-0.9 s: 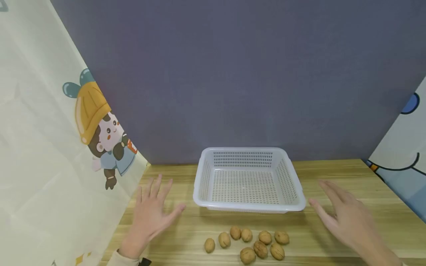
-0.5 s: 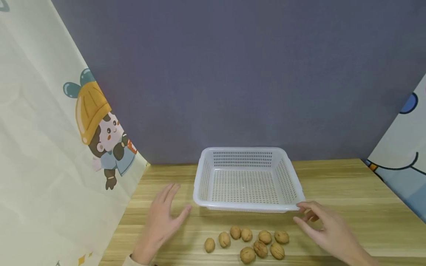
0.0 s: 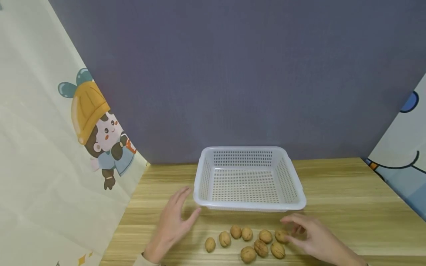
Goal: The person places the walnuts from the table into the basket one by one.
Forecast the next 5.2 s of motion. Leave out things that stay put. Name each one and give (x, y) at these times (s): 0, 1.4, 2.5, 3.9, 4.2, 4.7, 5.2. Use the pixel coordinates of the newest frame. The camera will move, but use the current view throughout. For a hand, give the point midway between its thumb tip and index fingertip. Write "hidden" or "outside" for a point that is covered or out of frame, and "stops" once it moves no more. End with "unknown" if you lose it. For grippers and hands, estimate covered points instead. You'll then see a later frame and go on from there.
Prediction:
light brown walnut: (282, 236) (284, 232) (279, 200) (255, 149) (253, 151) (250, 157) (249, 166)
left hand: (197, 200) (202, 203) (206, 206) (198, 201) (204, 203) (207, 207) (207, 208)
right hand: (286, 233) (286, 236) (281, 202) (256, 151) (254, 152) (250, 158) (249, 167)

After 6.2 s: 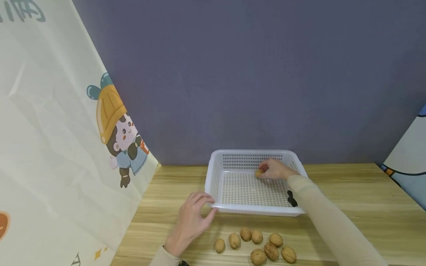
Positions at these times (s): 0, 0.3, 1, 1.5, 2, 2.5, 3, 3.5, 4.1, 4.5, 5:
light brown walnut: (276, 239) (276, 239) (276, 239) (276, 239) (276, 239) (276, 239) (276, 239) (276, 239) (275, 237) (274, 231) (271, 208)
right hand: (261, 175) (262, 172) (265, 162) (265, 181) (268, 212) (275, 234) (278, 240) (277, 242) (278, 239) (277, 233) (273, 208)

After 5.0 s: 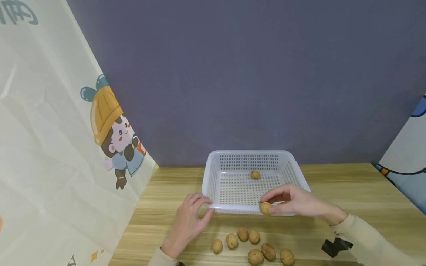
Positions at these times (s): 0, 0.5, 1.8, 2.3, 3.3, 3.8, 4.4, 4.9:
light brown walnut: (266, 208) (255, 179) (237, 171) (239, 176) stops
right hand: (268, 208) (257, 178) (236, 171) (238, 177) (239, 165) (247, 162) (262, 185) (265, 207)

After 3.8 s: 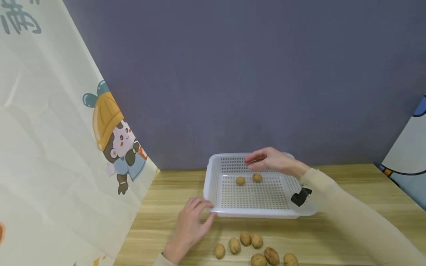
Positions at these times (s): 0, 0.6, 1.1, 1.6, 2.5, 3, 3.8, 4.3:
light brown walnut: (290, 260) (290, 260) (290, 260) (290, 260) (290, 260) (291, 259) (283, 245) (281, 230)
right hand: (249, 165) (264, 189) (268, 211) (279, 238) (288, 251) (292, 261) (287, 246) (284, 231)

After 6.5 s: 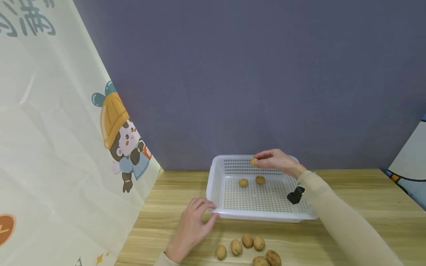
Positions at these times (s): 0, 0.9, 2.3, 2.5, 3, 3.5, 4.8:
light brown walnut: (254, 162) (252, 174) (251, 181) (251, 183) (254, 192) stops
right hand: (256, 161) (252, 175) (250, 181) (251, 180) (249, 168) (254, 167) (269, 244)

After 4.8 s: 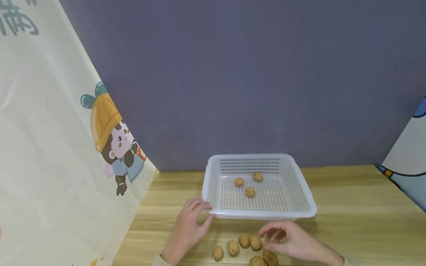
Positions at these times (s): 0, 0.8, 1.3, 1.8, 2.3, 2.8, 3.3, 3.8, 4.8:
darker brown walnut: (270, 259) (270, 259) (271, 258) (272, 250) (270, 221) (263, 184) (255, 157) (248, 156) (250, 181)
right hand: (266, 245) (271, 260) (272, 261) (276, 251) (274, 222) (267, 184) (259, 158) (251, 157) (251, 182)

